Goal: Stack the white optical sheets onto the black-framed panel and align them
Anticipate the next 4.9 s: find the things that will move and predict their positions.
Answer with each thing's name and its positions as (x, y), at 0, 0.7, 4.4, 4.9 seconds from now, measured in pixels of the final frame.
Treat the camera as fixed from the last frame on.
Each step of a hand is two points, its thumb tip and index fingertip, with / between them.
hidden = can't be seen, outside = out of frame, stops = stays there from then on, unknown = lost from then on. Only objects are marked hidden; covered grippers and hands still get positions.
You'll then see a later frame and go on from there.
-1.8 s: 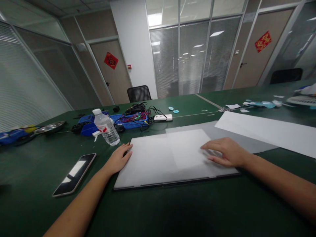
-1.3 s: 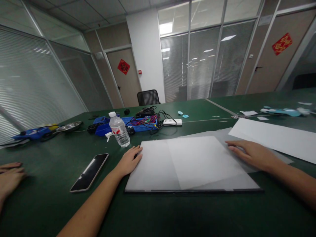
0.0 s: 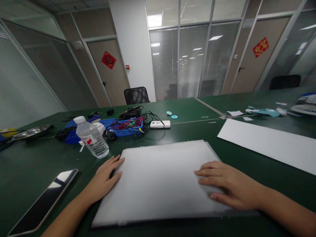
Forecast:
opaque white reflector sheet: (271, 144) (271, 144) (271, 144) (292, 157)
left hand: (120, 171)/(123, 159) (116, 171)/(123, 159) outside outside/(102, 204)
right hand: (214, 198)/(197, 183) (215, 197)/(197, 182) (267, 172)/(270, 156) (274, 168)/(280, 170)

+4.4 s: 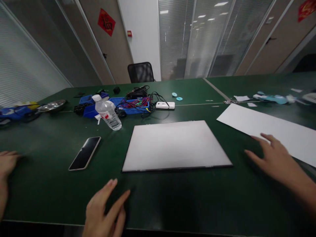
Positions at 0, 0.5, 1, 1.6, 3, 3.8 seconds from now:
black-framed display panel: (173, 145) (173, 145) (173, 145) (173, 145) (175, 144) (179, 152)
opaque white reflector sheet: (269, 130) (266, 137) (198, 133) (174, 136) (175, 141) (180, 151)
left hand: (120, 207)/(129, 190) (127, 174)/(123, 158) (127, 174)/(124, 158) (128, 173)/(124, 157) (127, 177)/(125, 161) (122, 184)/(134, 176)
right hand: (245, 147)/(253, 137) (253, 145)/(258, 147) (204, 162)/(198, 153) (183, 168)/(175, 159) (233, 162)/(241, 159) (226, 187)/(231, 172)

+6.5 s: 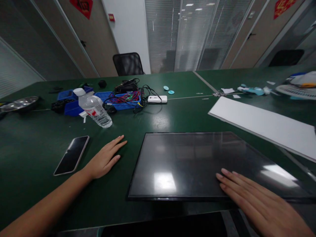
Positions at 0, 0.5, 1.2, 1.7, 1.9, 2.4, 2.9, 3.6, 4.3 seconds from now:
black-framed display panel: (202, 165) (171, 145) (169, 142) (169, 142) (169, 142) (169, 142) (169, 142) hidden hidden
opaque white reflector sheet: (264, 125) (264, 125) (242, 122) (239, 126) (210, 133) (178, 140) (170, 142) (170, 140) (165, 140)
translucent optical film: hidden hidden hidden (228, 114) (228, 114) (228, 114) (228, 114) (228, 114) (245, 122)
left hand: (119, 156)/(126, 142) (136, 143)/(136, 132) (128, 130)/(128, 126) (130, 130)/(130, 124) (129, 129)/(130, 125) (136, 132)/(130, 123) (131, 129)/(128, 122) (130, 130)/(129, 124) (131, 131)/(129, 124)
right hand: (244, 204)/(221, 190) (192, 163)/(183, 150) (215, 118)/(223, 118) (216, 113)/(218, 116) (184, 132)/(184, 132) (203, 126)/(199, 124) (198, 131)/(193, 127) (201, 124)/(201, 123) (220, 118)/(219, 118)

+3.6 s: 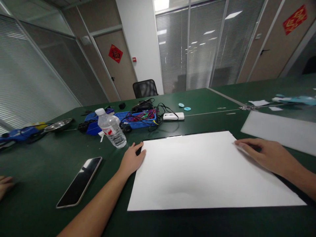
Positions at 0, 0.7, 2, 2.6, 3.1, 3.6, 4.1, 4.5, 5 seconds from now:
opaque white reflector sheet: (197, 169) (190, 168) stops
translucent optical film: (282, 130) outside (259, 151) (233, 167) (216, 174) (211, 173) (198, 169) (193, 168) (190, 168)
translucent optical film: hidden hidden (308, 136) (308, 136) (308, 136) (308, 136) (308, 136) (308, 136) outside
left hand: (144, 151)/(144, 144) (145, 152)/(144, 143) (146, 153)/(144, 144) (146, 152)/(145, 144) (147, 152)/(145, 144) (148, 151)/(145, 144) (144, 153)/(144, 143) (138, 153)/(143, 143) (148, 153)/(145, 143)
right hand: (239, 145)/(236, 143) (266, 137)/(262, 137) (245, 144)/(245, 144) (244, 146)/(242, 145) (233, 156)/(225, 151) (233, 155)/(228, 151) (230, 169)/(218, 160) (232, 171)/(218, 160) (267, 137)/(281, 137)

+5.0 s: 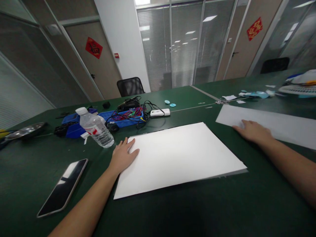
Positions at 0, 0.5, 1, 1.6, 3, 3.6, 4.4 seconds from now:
translucent optical film: (269, 124) (264, 126) (224, 133) (223, 139) (187, 159) (177, 155) (178, 156)
left hand: (137, 149)/(133, 140) (137, 149)/(132, 141) (137, 150)/(132, 141) (136, 149)/(131, 140) (136, 148)/(132, 141) (129, 149)/(132, 141) (128, 149)/(132, 141)
right hand: (234, 124)/(243, 123) (230, 125)/(233, 127) (215, 144)/(211, 143) (219, 131)/(220, 126) (205, 146)/(201, 143) (206, 150)/(197, 143) (232, 127)/(235, 122)

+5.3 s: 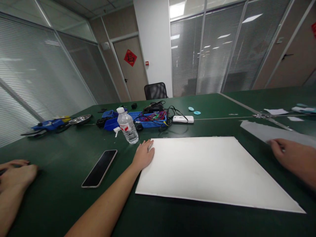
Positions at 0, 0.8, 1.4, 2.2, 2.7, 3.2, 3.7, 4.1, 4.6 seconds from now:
opaque white reflector sheet: (201, 169) (201, 169) (201, 169) (201, 169) (201, 169) (201, 169) (201, 169) (202, 163) (206, 160)
translucent optical film: (201, 169) (201, 169) (201, 169) hidden hidden hidden hidden (202, 164) (205, 161)
translucent optical film: (281, 137) (251, 155) (246, 159) (218, 172) (211, 170) (200, 167) (200, 167) (203, 163) (205, 161)
left hand: (152, 149)/(153, 141) (151, 148)/(152, 140) (151, 148)/(151, 140) (154, 148)/(153, 142) (160, 152)/(155, 143) (155, 153)/(156, 143) (156, 150)/(154, 142) stops
right hand: (270, 144)/(271, 146) (251, 155)/(247, 151) (254, 155)/(257, 147) (245, 156)/(240, 148) (238, 164)/(230, 154) (248, 154)/(245, 143) (245, 152)/(247, 151) (274, 144)/(257, 139) (261, 157)/(258, 153)

